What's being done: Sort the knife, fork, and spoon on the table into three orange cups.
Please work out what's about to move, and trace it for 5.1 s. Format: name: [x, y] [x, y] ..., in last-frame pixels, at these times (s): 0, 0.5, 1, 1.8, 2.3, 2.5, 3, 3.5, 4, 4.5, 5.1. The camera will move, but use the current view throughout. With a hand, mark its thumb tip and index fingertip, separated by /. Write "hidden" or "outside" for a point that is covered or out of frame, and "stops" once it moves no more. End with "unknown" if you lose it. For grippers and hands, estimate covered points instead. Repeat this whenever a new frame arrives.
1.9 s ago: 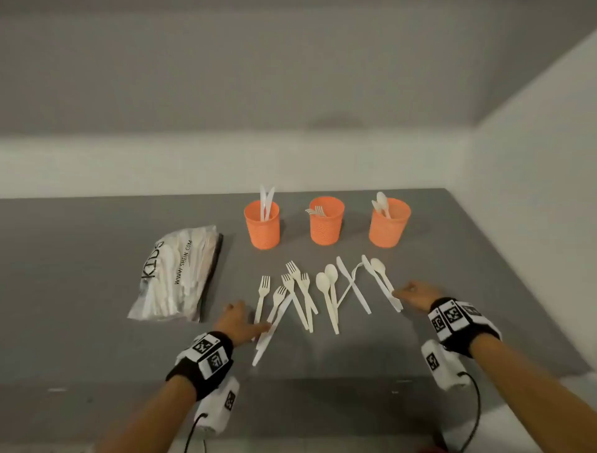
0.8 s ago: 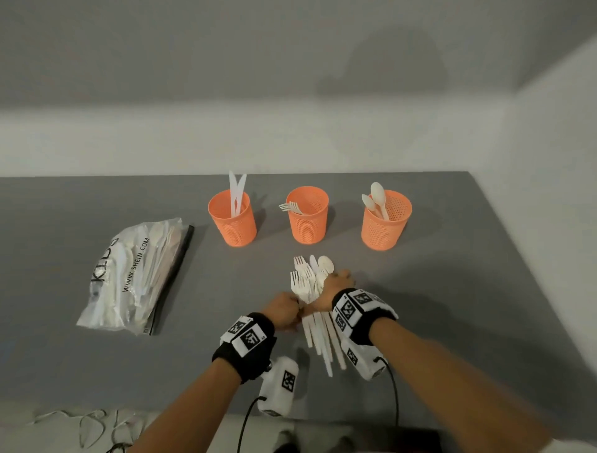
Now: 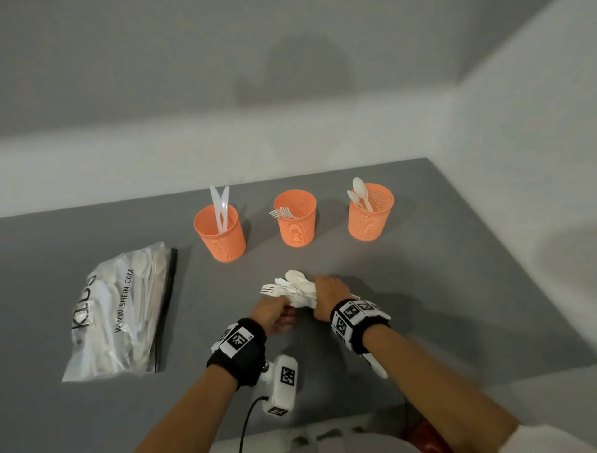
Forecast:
bunch of white plastic cutlery: [297, 291] [293, 292] [324, 226] [332, 215] [316, 210] [305, 200] [306, 208] [303, 217] [309, 221] [307, 220] [305, 216]
white plastic knives: hidden hidden hidden hidden hidden hidden hidden [270, 188] [217, 129] [264, 177] [264, 166]
left hand: [289, 303]/[297, 305] [288, 303]/[297, 305] [288, 287]/[303, 298] [309, 249]/[329, 250] [304, 227]/[324, 237] [305, 223]/[320, 237] [279, 182]/[278, 179] [260, 162]/[260, 166] [215, 124]/[227, 128] [289, 178]/[279, 183] [279, 168]/[276, 180]
right hand: [316, 307]/[319, 288] [311, 309]/[315, 290] [306, 241]/[307, 235] [308, 224]/[320, 205] [287, 224]/[293, 206] [277, 230]/[276, 224] [285, 223]/[288, 223] [281, 222]/[283, 228] [290, 238]/[292, 233] [299, 239]/[280, 231] [297, 238]/[283, 229]

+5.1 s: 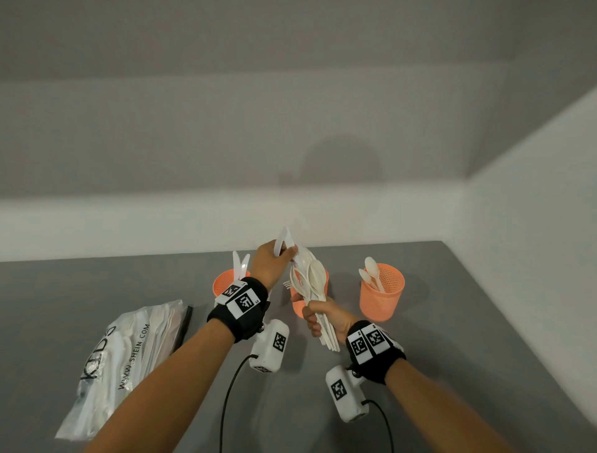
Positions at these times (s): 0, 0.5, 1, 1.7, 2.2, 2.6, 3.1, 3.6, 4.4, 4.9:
bunch of white plastic cutlery: [314, 291] [320, 292] [314, 293] [308, 292] [312, 282] [315, 287] [302, 293] [327, 302] [346, 303] [346, 305]
white plastic knives: [282, 243] [246, 221] [282, 235] [243, 240] [203, 227] [231, 269] [239, 273] stops
left hand: [294, 245]/[291, 256] [253, 212]/[258, 219] [289, 243]/[285, 252] [229, 224]/[235, 226] [211, 209]/[214, 236] [233, 248]/[232, 262] [289, 275]/[288, 292] [287, 271]/[300, 282] [318, 276]/[318, 279] [312, 289]/[319, 297]
right hand: [305, 314]/[292, 303] [313, 310]/[291, 297] [300, 312]/[285, 300] [298, 305]/[283, 296] [293, 277]/[292, 282] [298, 286]/[295, 288] [284, 294]/[284, 300] [309, 300]/[306, 311] [326, 299]/[318, 300] [324, 305]/[320, 308]

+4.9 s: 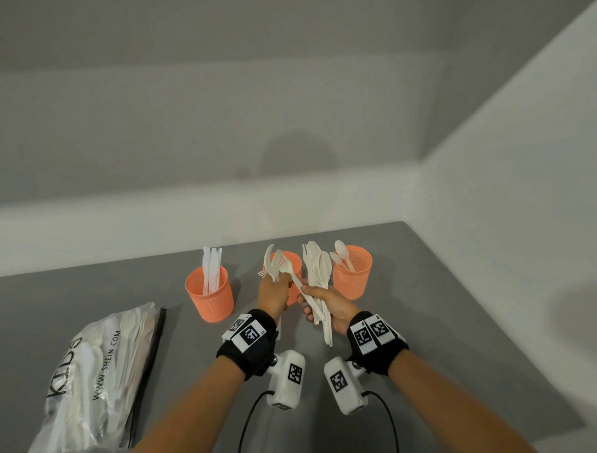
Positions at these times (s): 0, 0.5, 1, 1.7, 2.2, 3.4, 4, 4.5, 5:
bunch of white plastic cutlery: [319, 285] [326, 287] [347, 273] [337, 270] [332, 277] [331, 289] [333, 283] [329, 276] [350, 266]
white plastic forks: [276, 269] [271, 286] [248, 225] [279, 264] [298, 257] [303, 278] [276, 253] [293, 258] [276, 253]
left hand: [286, 274]/[293, 281] [279, 275]/[284, 283] [253, 201]/[262, 221] [276, 224]/[277, 226] [290, 237]/[300, 240] [323, 274]/[323, 287] [283, 249]/[287, 255] [318, 254]/[311, 267] [270, 227]/[277, 236]
right hand: [299, 288]/[295, 291] [310, 289]/[300, 288] [334, 266]/[328, 269] [326, 266]/[315, 266] [316, 269]/[305, 268] [318, 283]/[315, 288] [325, 276]/[314, 275] [321, 279]/[314, 266] [338, 263]/[335, 267]

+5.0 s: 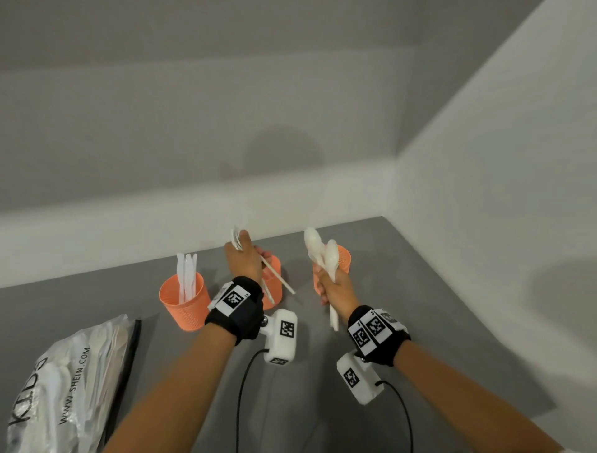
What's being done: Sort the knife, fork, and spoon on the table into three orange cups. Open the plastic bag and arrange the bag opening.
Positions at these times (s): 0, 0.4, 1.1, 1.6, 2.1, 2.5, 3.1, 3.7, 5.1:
bunch of white plastic cutlery: [326, 266] [358, 212] [332, 248] [326, 249] [331, 252] stops
white plastic forks: [252, 257] [230, 230] [257, 246] [254, 270] stops
left hand: [243, 231]/[250, 240] [222, 196]/[233, 214] [267, 228]/[258, 236] [263, 248]/[261, 236] [271, 235]/[257, 220] [175, 280]/[179, 275] unknown
right hand: [315, 264]/[312, 268] [339, 216]/[346, 227] [327, 241]/[331, 232] [328, 238]/[323, 242] [306, 234]/[312, 219] [253, 290]/[246, 291] unknown

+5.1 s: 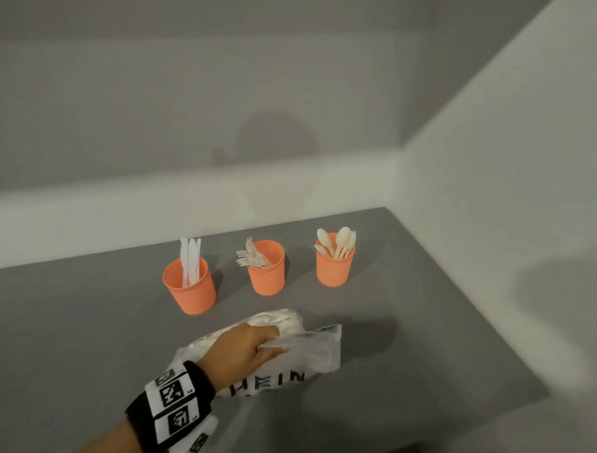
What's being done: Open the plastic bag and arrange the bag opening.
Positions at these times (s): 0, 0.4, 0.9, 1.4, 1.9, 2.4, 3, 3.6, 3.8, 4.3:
clear plastic zip bag of cutlery: hidden hidden hidden hidden [295, 333] [290, 321] [289, 323] [296, 335] [296, 335] [295, 342]

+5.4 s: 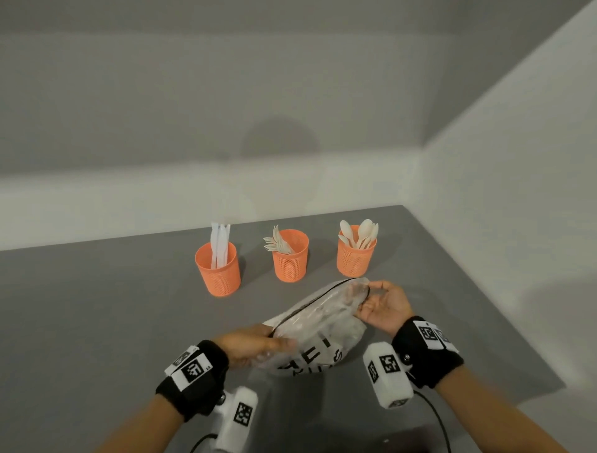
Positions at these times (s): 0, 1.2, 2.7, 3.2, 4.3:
clear plastic zip bag of cutlery: [317, 332] [308, 339] [311, 350] [311, 335] [309, 350]
left hand: [297, 337]/[288, 350] [247, 298]/[260, 309] [298, 287]/[291, 292] [282, 281]/[276, 292] [288, 310]/[278, 321]
right hand: [360, 284]/[356, 283] [326, 317]/[334, 329] [333, 330]/[345, 336] [360, 317]/[349, 321] [347, 327]/[344, 332]

